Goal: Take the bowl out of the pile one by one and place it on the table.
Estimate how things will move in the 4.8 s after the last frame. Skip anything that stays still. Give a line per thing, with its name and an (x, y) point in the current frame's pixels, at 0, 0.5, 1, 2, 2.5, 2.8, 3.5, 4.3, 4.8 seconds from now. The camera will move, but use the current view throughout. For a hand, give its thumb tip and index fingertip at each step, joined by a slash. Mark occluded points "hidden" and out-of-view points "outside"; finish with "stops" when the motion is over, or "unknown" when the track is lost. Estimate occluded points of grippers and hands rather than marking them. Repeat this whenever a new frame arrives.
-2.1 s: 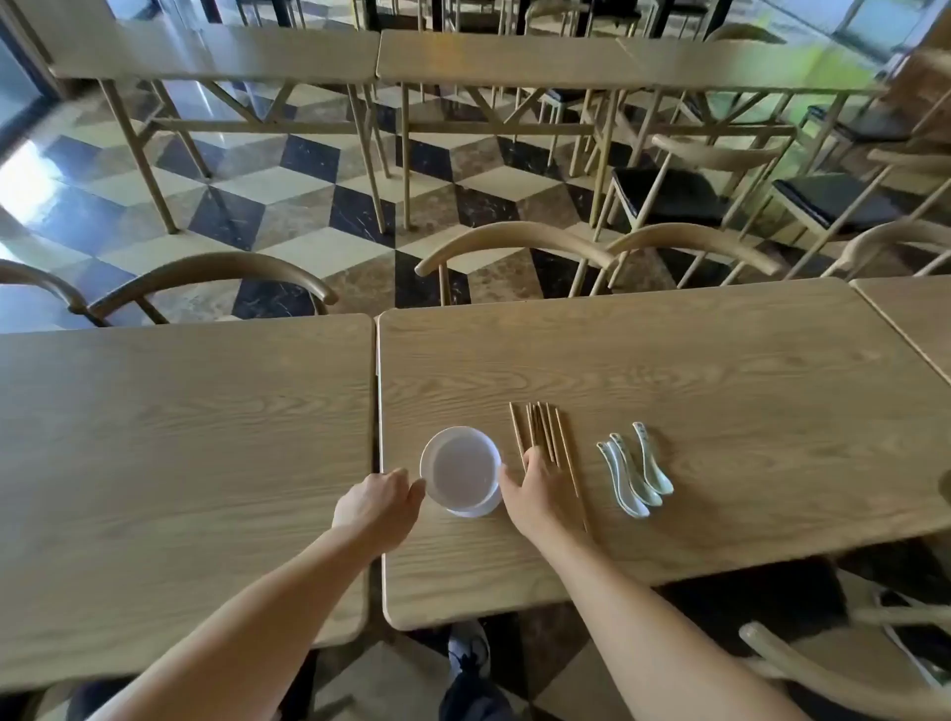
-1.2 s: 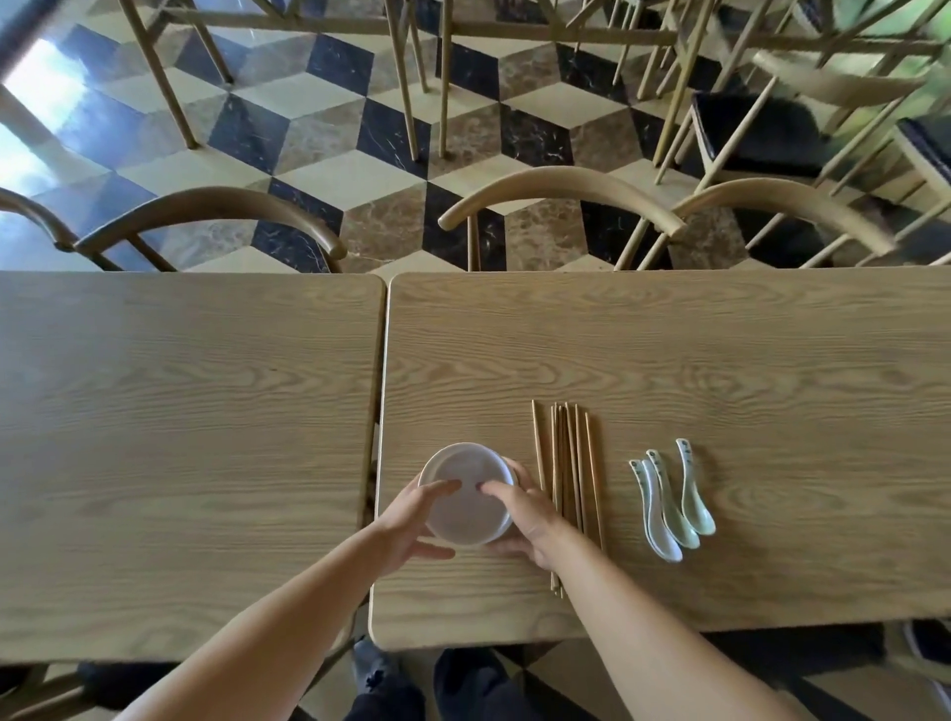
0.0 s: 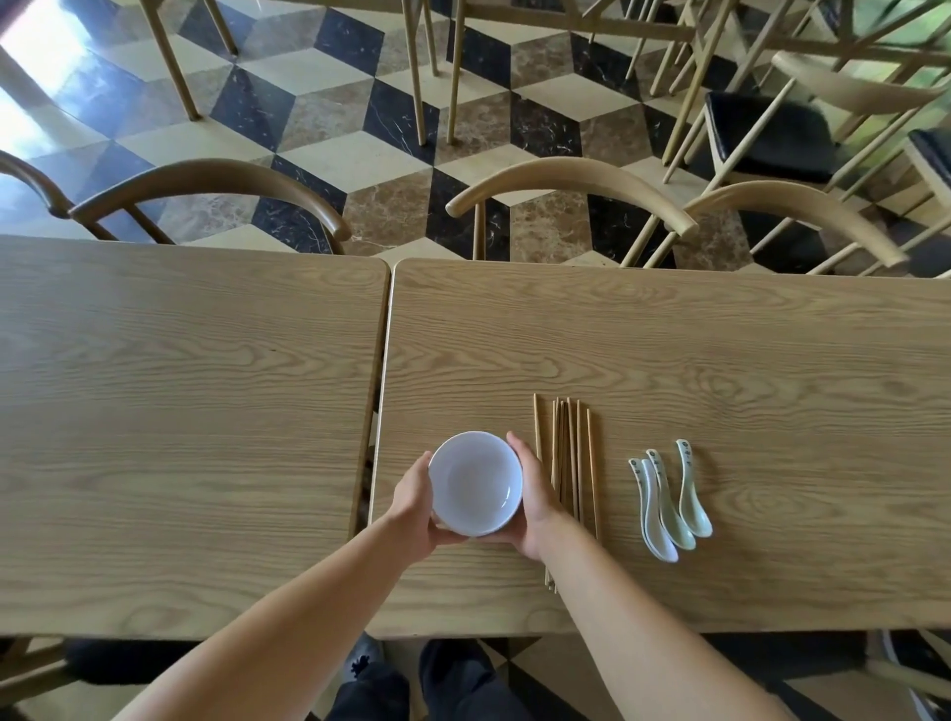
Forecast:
white bowl: (475, 483) (417, 501) (88, 685) outside outside outside outside outside outside
left hand: (436, 452)/(451, 462) (382, 472)/(402, 478) (28, 666)/(82, 650) outside outside outside outside outside outside
right hand: (507, 435)/(471, 464) (441, 459)/(416, 483) (115, 622)/(102, 648) outside outside outside outside outside outside

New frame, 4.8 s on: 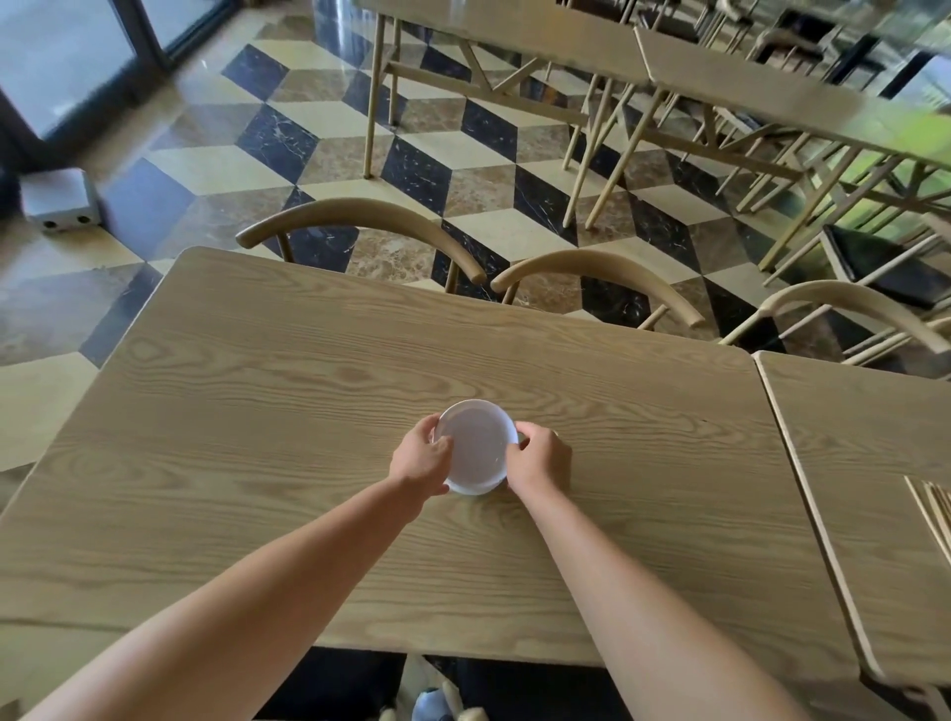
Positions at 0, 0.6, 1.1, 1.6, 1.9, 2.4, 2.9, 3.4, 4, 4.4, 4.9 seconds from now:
white bowl: (477, 444) (544, 449) (654, 553) (637, 561) stops
white bowl: hidden (468, 442) (468, 442) (468, 442) (468, 442) (468, 442) (468, 442) (468, 442) (475, 443) (518, 440) (622, 427)
left hand: (446, 439)/(447, 415) (506, 496)/(489, 510) (558, 561)/(521, 503) (560, 556)/(517, 500) (559, 556)/(518, 500) (559, 556)/(518, 501) (535, 579)/(508, 524) (519, 574)/(491, 517) (518, 568)/(493, 508) (518, 579)/(489, 524) (550, 539)/(487, 502)
right hand: (518, 451)/(502, 433) (591, 468)/(581, 468) (691, 585)/(684, 566) (671, 588)/(672, 568) (663, 602)/(661, 587) (653, 613)/(648, 600) (678, 555)/(670, 548) (507, 459)/(523, 453) (505, 456)/(514, 459) (554, 463)/(561, 461) (655, 452)/(662, 452)

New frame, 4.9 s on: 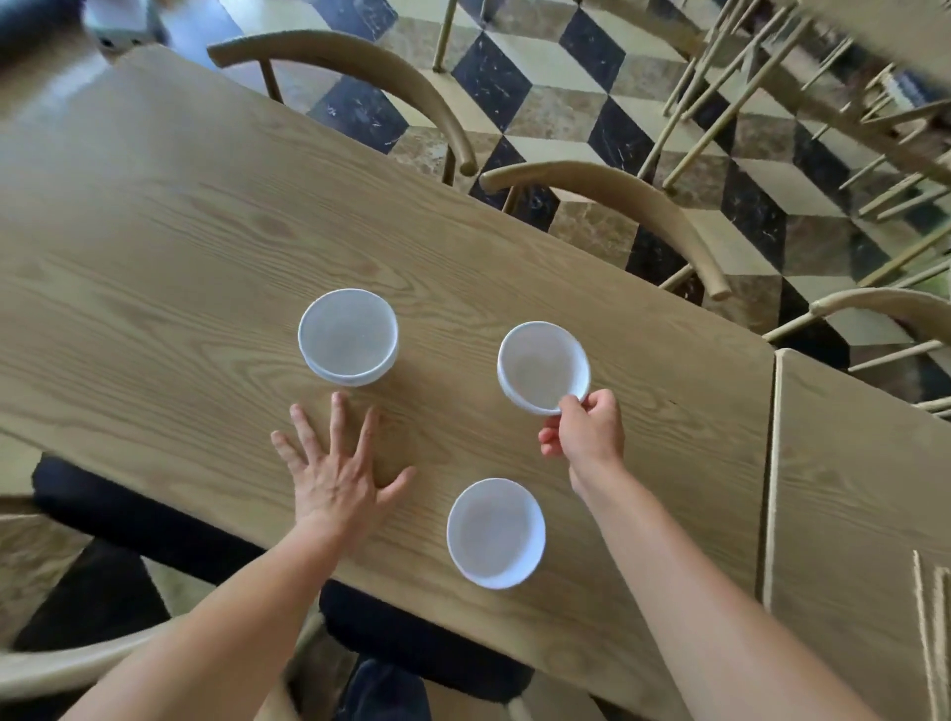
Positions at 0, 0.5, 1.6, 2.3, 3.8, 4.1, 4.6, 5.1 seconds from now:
white bowl: (542, 367) (570, 345) (576, 285) stops
white bowl: (348, 334) (348, 334) (348, 334) (348, 334) (340, 316) (223, 373) (97, 371) (67, 357)
left hand: (413, 467)/(365, 407) (419, 451)/(367, 410) (418, 454)/(367, 415) (417, 448)/(367, 403) (154, 407)/(138, 338) (95, 351)/(79, 294) (41, 308)/(15, 262) (44, 310)/(19, 266)
right hand: (570, 408)/(576, 408) (586, 380)/(591, 372) (576, 311)/(565, 319) (445, 366)/(448, 377) (362, 350)/(366, 347) (242, 412)/(242, 406) (126, 400)/(123, 395) (81, 378)/(100, 395)

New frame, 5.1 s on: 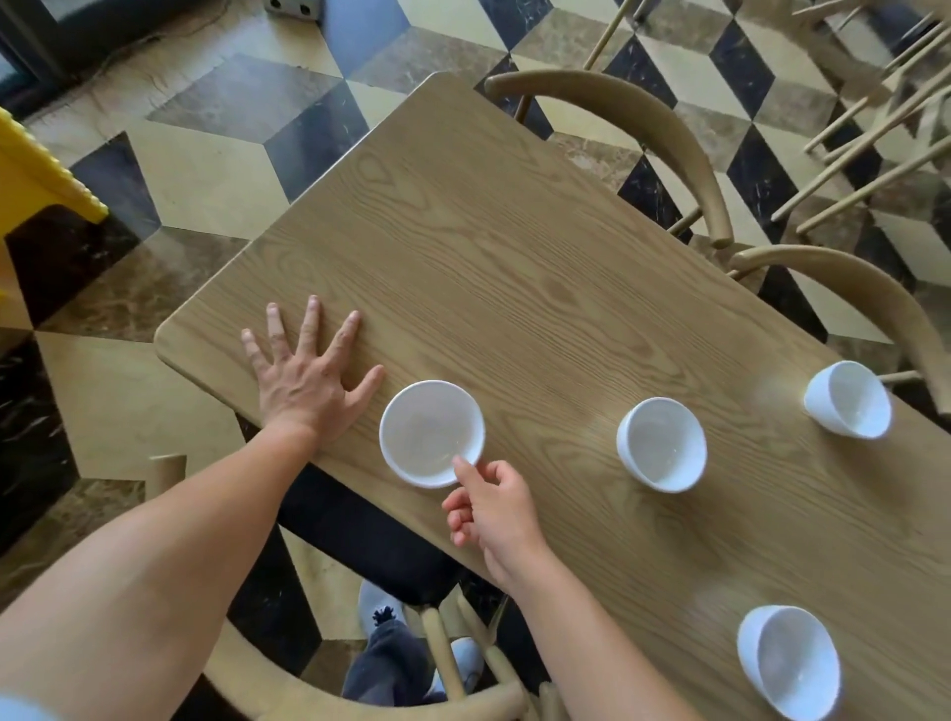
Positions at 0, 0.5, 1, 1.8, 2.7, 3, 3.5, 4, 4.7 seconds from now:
white bowl: (431, 433) (428, 432) (428, 432) (428, 432) (428, 432) (428, 432) (428, 432) (430, 432) (404, 420)
white bowl: (661, 444) (661, 444) (595, 382) (556, 203) (558, 190) stops
right hand: (456, 461)/(467, 478) (649, 456)/(632, 472) (598, 421)/(587, 416) (553, 233)/(546, 238) (546, 206)/(537, 217) (544, 203)/(532, 208) (522, 272)/(516, 275) (474, 437)/(472, 412) (448, 448)/(452, 424)

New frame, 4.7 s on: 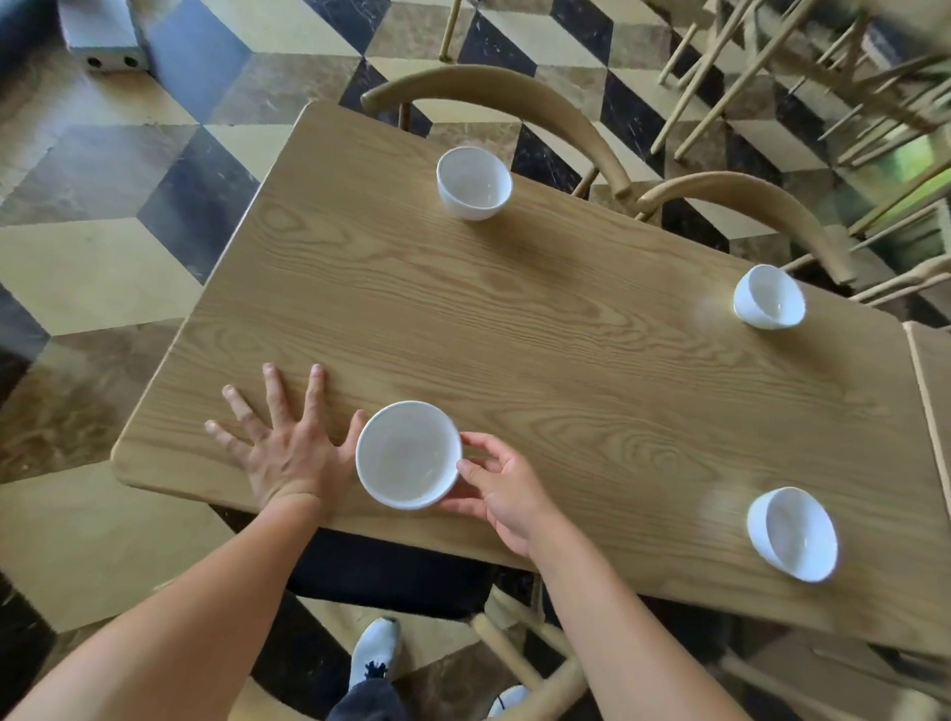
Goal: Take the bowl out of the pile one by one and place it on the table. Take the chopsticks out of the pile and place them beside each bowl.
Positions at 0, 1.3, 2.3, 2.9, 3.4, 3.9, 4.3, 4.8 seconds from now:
left hand: (364, 410)/(314, 372) outside/(923, 637) outside outside outside outside outside outside
right hand: (456, 464)/(451, 441) outside outside outside outside outside outside outside

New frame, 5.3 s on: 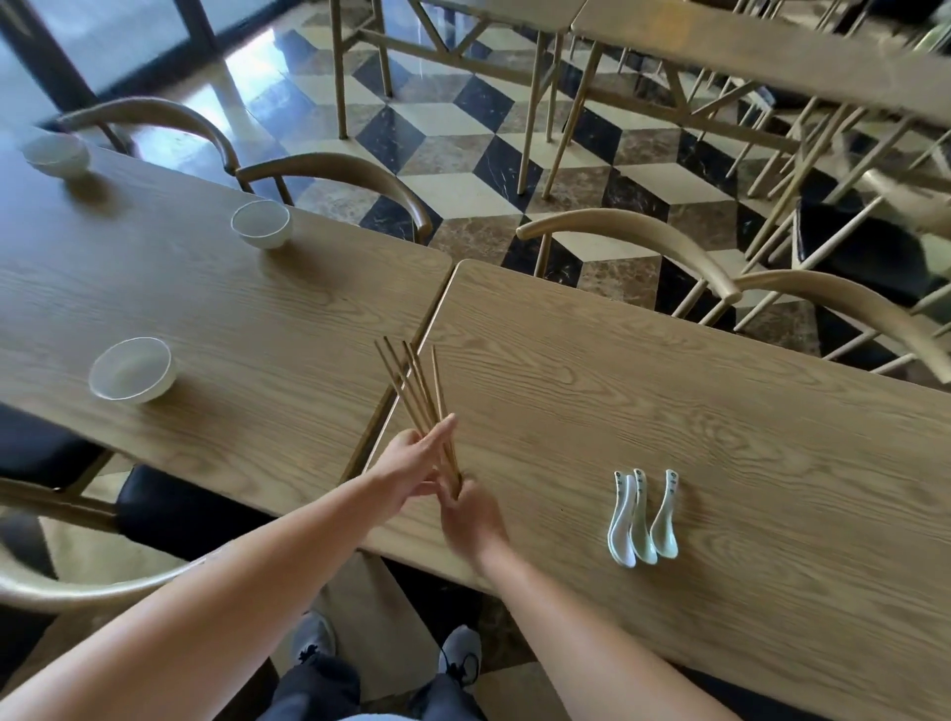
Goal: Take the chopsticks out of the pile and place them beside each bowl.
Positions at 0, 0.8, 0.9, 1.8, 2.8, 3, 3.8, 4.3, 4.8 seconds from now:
bundle of wooden chopsticks: (428, 419) (206, 514) (164, 519) (118, 438) (229, 334) (227, 339) (234, 351) (227, 357) (221, 356)
pair of wooden chopsticks: hidden hidden hidden (92, 466) (300, 265) (308, 257) stops
left hand: (457, 417)/(449, 445) (222, 470)/(264, 468) (177, 475)/(222, 473) (132, 406)/(169, 408) (249, 313)/(258, 312) (250, 318)/(255, 315) (252, 326)/(266, 331) (244, 331)/(258, 333) (239, 331)/(253, 333)
right hand: (441, 475)/(441, 483) (182, 558)/(182, 556) (134, 571)/(141, 563) (101, 504)/(120, 503) (295, 293)/(295, 291) (299, 284)/(306, 282) (312, 270)/(323, 281) (297, 283)/(307, 292) (304, 282)/(315, 291)

